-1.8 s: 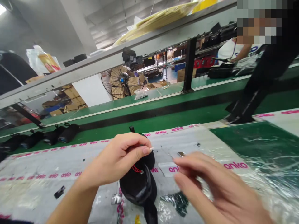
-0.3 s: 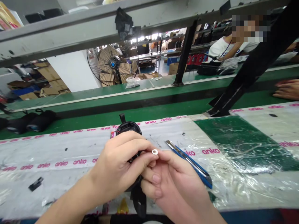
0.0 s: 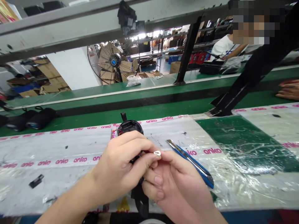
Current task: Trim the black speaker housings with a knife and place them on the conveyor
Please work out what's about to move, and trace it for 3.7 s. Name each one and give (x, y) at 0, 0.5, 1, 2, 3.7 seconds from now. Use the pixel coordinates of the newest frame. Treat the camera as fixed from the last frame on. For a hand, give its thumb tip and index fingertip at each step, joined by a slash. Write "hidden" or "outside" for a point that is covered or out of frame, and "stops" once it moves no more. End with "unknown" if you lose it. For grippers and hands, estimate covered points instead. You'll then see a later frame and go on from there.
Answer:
small white paper roll: (157, 153) (153, 151) (151, 141) (150, 126) (129, 107)
left hand: (152, 149)/(157, 158) (151, 148)/(155, 161) (151, 138)/(160, 147) (151, 122)/(139, 137) (134, 109)/(137, 104)
right hand: (158, 149)/(154, 159) (156, 144)/(154, 160) (152, 143)/(149, 153) (148, 124)/(152, 140) (143, 111)/(142, 115)

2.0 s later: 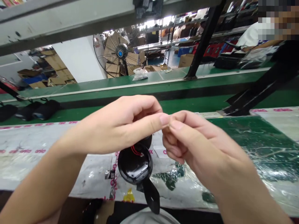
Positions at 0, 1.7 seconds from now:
small white paper roll: (168, 123) (142, 100)
left hand: (170, 119)/(155, 134) (147, 103)/(152, 98)
right hand: (165, 120)/(169, 137) (157, 105)/(156, 110)

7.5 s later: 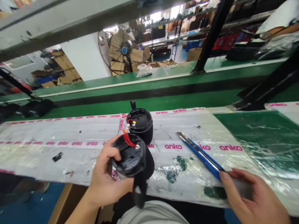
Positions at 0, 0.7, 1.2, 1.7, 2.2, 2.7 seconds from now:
black speaker housing: (133, 159) (170, 149) (169, 149) (156, 160) (152, 180) (166, 166)
blue utility knife: (203, 156) (212, 161) (211, 161) (209, 158) (206, 159) (206, 156)
left hand: (134, 169)/(119, 160) (184, 154)/(173, 131) (183, 152)/(171, 123) (174, 169)/(154, 136) (153, 176)/(143, 139) (182, 174)/(162, 140)
right hand: (219, 171)/(227, 170) (225, 171)/(225, 171) (223, 170)/(224, 170) (222, 169)/(223, 169) (220, 171)/(224, 173) (225, 172)/(225, 172)

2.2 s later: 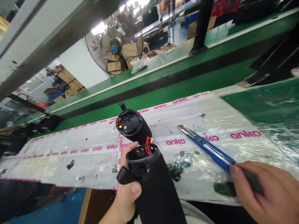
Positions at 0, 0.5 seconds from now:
black speaker housing: (152, 184) (171, 164)
left hand: (139, 186)/(135, 143) (184, 174)/(161, 139)

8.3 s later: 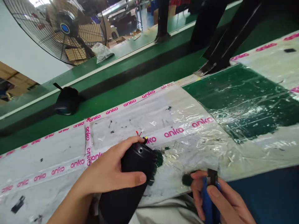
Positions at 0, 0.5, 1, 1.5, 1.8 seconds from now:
black speaker housing: (128, 184) (120, 171) (125, 173) (156, 193) (155, 192)
left hand: (145, 176)/(142, 141) (116, 148)/(129, 133) (130, 167)/(132, 133) (172, 214)/(158, 154) (171, 219)/(158, 150)

